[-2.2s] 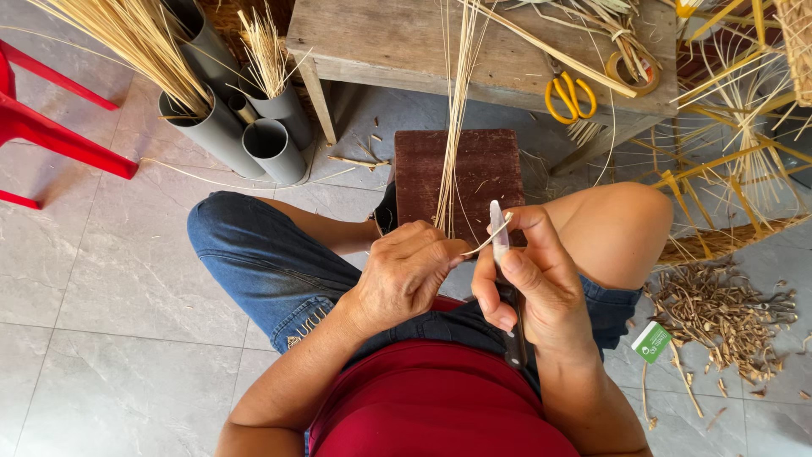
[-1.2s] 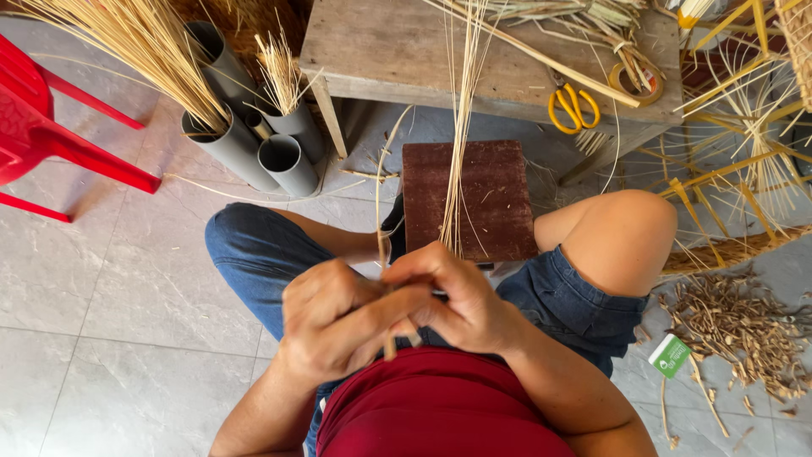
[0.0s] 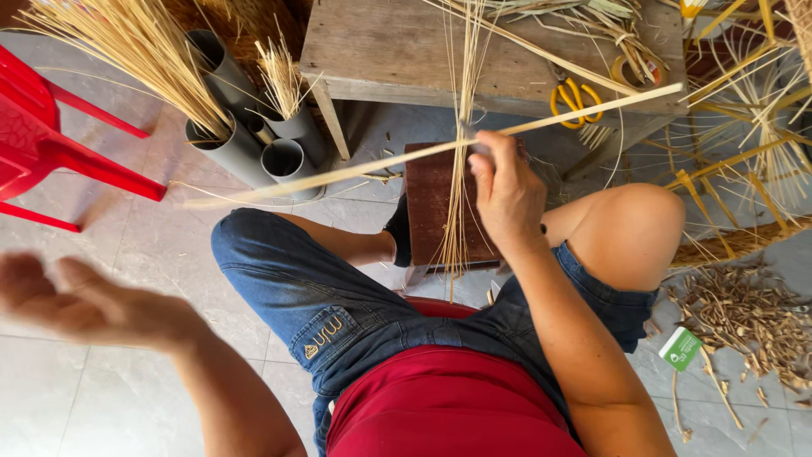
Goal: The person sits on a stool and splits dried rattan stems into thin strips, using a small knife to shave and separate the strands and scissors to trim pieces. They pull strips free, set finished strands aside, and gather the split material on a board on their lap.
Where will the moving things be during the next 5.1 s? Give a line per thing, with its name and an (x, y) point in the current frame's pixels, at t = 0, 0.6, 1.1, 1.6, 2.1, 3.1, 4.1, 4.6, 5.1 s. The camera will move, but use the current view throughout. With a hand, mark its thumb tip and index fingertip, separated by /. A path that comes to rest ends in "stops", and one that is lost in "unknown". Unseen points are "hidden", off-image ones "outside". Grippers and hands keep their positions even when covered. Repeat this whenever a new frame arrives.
small black-handled knife: (480, 150) (491, 174) (516, 242) (480, 255) (478, 247) (465, 255) (463, 261) (453, 257) (466, 287)
long pale rattan strip: (438, 149) (416, 234) (402, 217) (441, 226) (440, 233) (433, 244) (429, 245) (435, 228) (402, 289)
left hand: (57, 259)/(14, 257) (414, 240)/(418, 241) (388, 247)/(401, 242) (423, 240)/(435, 244) (428, 243)/(424, 240) (419, 255)/(415, 249) (417, 254)/(413, 251) (401, 253)/(402, 252) (361, 237)/(364, 228)
right hand: (475, 153)/(484, 134) (486, 178)/(504, 165) (512, 183)/(500, 181) (452, 210)/(448, 214) (456, 212)/(452, 217) (444, 227)/(437, 230) (449, 227)/(436, 227) (441, 228)/(435, 232) (444, 243)/(443, 248)

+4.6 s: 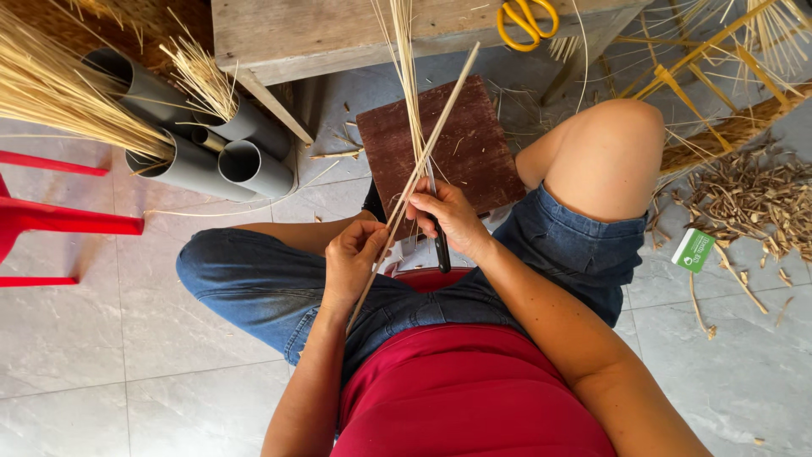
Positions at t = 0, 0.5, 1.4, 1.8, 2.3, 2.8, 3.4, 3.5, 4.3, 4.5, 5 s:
small black-handled knife: (436, 221) (461, 243) (558, 195) (519, 216) (463, 247) (456, 264) (456, 266) (456, 266) (453, 263) (453, 259) (462, 250)
long pale rattan strip: (403, 201) (395, 265) (466, 141) stops
thin pale rattan strip: hidden (340, 218) (450, 178) (454, 160) (416, 195) (418, 207) (420, 208) (420, 208) (422, 212) (423, 210) (429, 199)
left hand: (383, 230)/(384, 229) (331, 229)/(332, 218) (410, 192)/(419, 176) (435, 202)/(429, 167) (420, 205)/(412, 184) (427, 218)/(411, 194) (422, 219)/(410, 200) (422, 219)/(410, 199) (428, 220)/(413, 201) (424, 220)/(413, 202) (420, 213)/(420, 197)
right hand: (416, 194)/(412, 200) (429, 204)/(430, 211) (514, 170)/(499, 165) (423, 213)/(427, 216) (468, 224)/(446, 170) (456, 235)/(434, 194) (456, 239)/(436, 199) (455, 238)/(435, 198) (451, 232)/(434, 204) (452, 226)/(434, 198) (459, 213)/(444, 184)

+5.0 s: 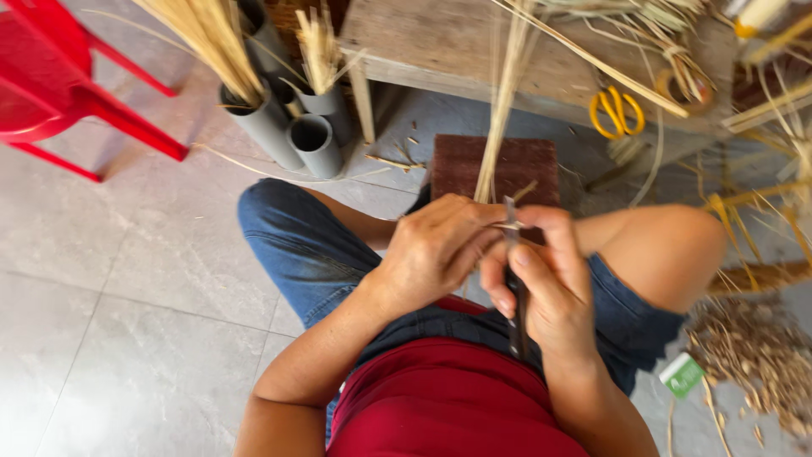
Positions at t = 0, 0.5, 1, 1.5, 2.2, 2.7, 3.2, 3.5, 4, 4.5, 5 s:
small black-handled knife: (515, 282) (522, 259) (539, 228) (553, 202) (533, 215) (575, 217) (609, 233) (639, 223) (679, 211) (594, 238) (454, 245)
long pale rattan strip: (524, 192) (524, 192) (524, 192) (524, 192) (524, 192) (524, 192) (524, 192) (524, 192) (524, 192) (524, 192) (416, 264)
thin pale rattan strip: (504, 226) (525, 213) (489, 151) (525, 190) (522, 200) (559, 206) (531, 228) (530, 226) (506, 233) (372, 177) (452, 131)
left hand: (490, 235)/(500, 221) (505, 228)/(510, 203) (496, 254)/(490, 268) (492, 302)/(465, 315) (433, 280)/(456, 255) (421, 286)/(434, 308) (358, 296)/(367, 318) (342, 296)/(352, 318) (329, 296)/(337, 313) (364, 196)/(378, 206) (461, 133)/(474, 133)
right hand: (527, 248)/(519, 218) (532, 235)/(530, 214) (528, 220)/(518, 204) (543, 147)/(555, 129) (521, 206)/(554, 189) (573, 201)/(576, 181) (613, 205)/(611, 192) (651, 191)/(646, 181) (696, 178)/(690, 168) (620, 176)/(613, 171) (436, 241)/(434, 231)

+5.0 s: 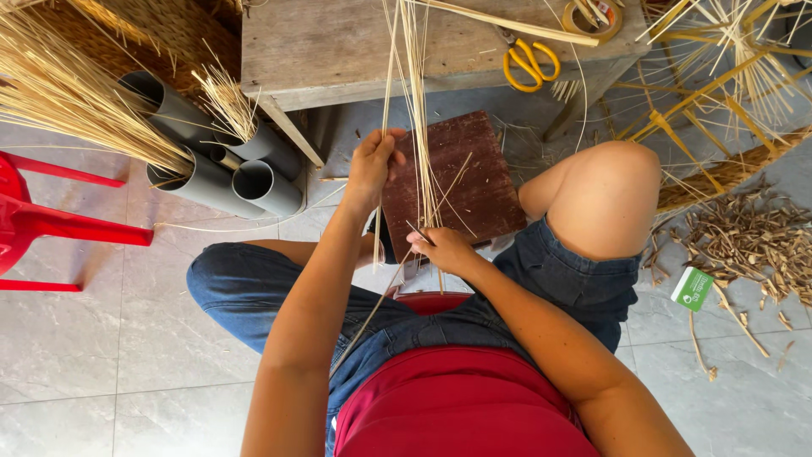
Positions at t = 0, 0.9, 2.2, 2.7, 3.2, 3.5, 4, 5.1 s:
small black-handled knife: (429, 240) (489, 224) (459, 292) (460, 296) (456, 297) (458, 294) (459, 306) (458, 309)
long pale rattan strip: (400, 269) (427, 232) (397, 254) (399, 259) (402, 258) (406, 264) (408, 263) (410, 272)
left hand: (393, 132)/(406, 128) (396, 258)/(405, 244) (428, 243)/(423, 222) (428, 248)/(425, 224) (430, 248)/(422, 224) (430, 249)/(422, 232) (437, 254)/(424, 237) (435, 259)/(429, 246)
right hand: (409, 241)/(406, 233) (470, 193)/(472, 176) (465, 258)/(438, 218) (464, 262)/(438, 226) (458, 264)/(436, 232) (455, 259)/(439, 237) (462, 272)/(439, 239) (460, 275)/(444, 254)

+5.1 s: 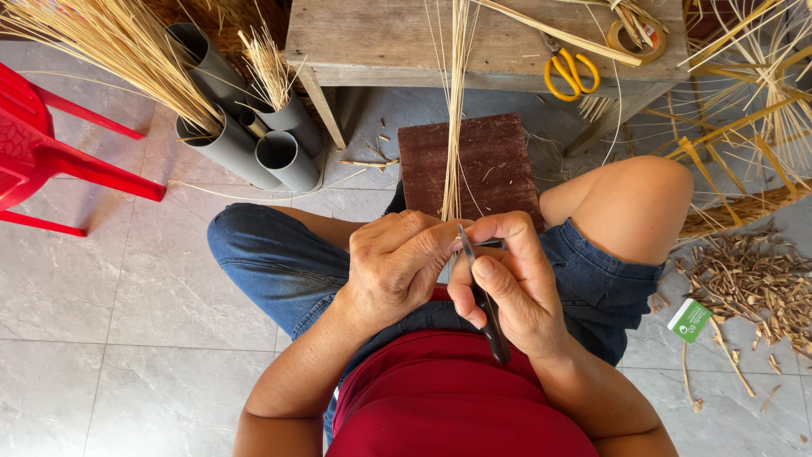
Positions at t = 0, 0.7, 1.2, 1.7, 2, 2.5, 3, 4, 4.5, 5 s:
small black-handled knife: (481, 293) (483, 291) (480, 292) (483, 295) (486, 285) (481, 282) (475, 278) (441, 198) (423, 242) (434, 244)
long pale rattan strip: (458, 239) (453, 241) (448, 243) (449, 249) (452, 239) (454, 241) (453, 238) (410, 212) (408, 203) (431, 206)
left hand: (465, 241)/(463, 227) (456, 245)/(458, 230) (456, 243)/(450, 234) (448, 250)/(445, 240) (450, 249)/(452, 230) (451, 248)/(446, 238) (445, 238)/(443, 233) (368, 342)/(360, 366) (364, 379)/(381, 341) (387, 283)/(404, 298)
right hand: (488, 260)/(474, 239) (480, 254)/(469, 241) (474, 250)/(458, 234) (479, 255)/(470, 250) (477, 244)/(469, 241) (470, 242)/(466, 239) (463, 239)/(458, 234) (422, 200)/(433, 174) (400, 251)/(415, 228) (421, 246)/(412, 223)

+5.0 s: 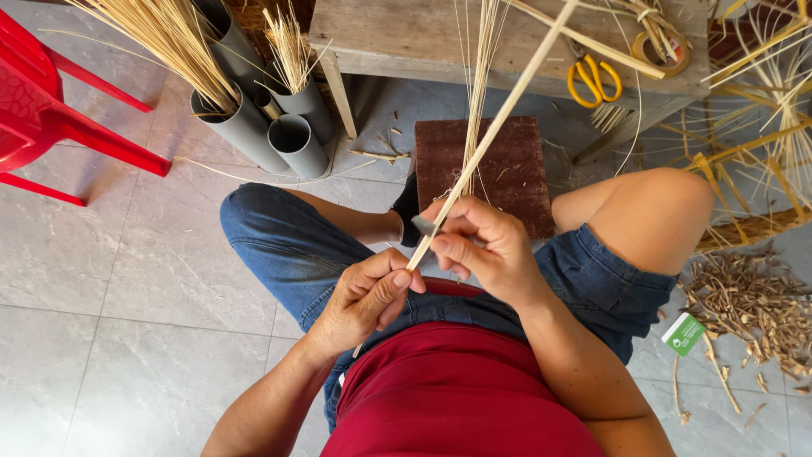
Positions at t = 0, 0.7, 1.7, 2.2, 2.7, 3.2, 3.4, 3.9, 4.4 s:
small black-handled knife: (450, 239) (499, 216) (532, 203) (493, 206) (516, 196) (571, 208) (484, 239) (479, 243) (486, 240)
long pale rattan strip: (450, 201) (478, 199) (468, 217) (440, 240) (426, 248) (383, 239) (418, 220) (443, 226) (441, 225)
left hand: (400, 274)/(414, 290) (379, 295)/(395, 311) (378, 297)/(383, 317) (429, 250)/(451, 251) (407, 268)/(419, 288) (373, 256)/(394, 259) (408, 238)/(430, 238) (431, 236)/(439, 239) (429, 231)/(432, 235)
right hand: (438, 240)/(430, 215) (487, 199)/(478, 189) (524, 172)/(514, 164) (483, 199)/(476, 188) (508, 179)/(499, 172) (582, 165)/(568, 153) (460, 207)/(454, 203) (451, 207)/(444, 201) (465, 200)/(461, 206)

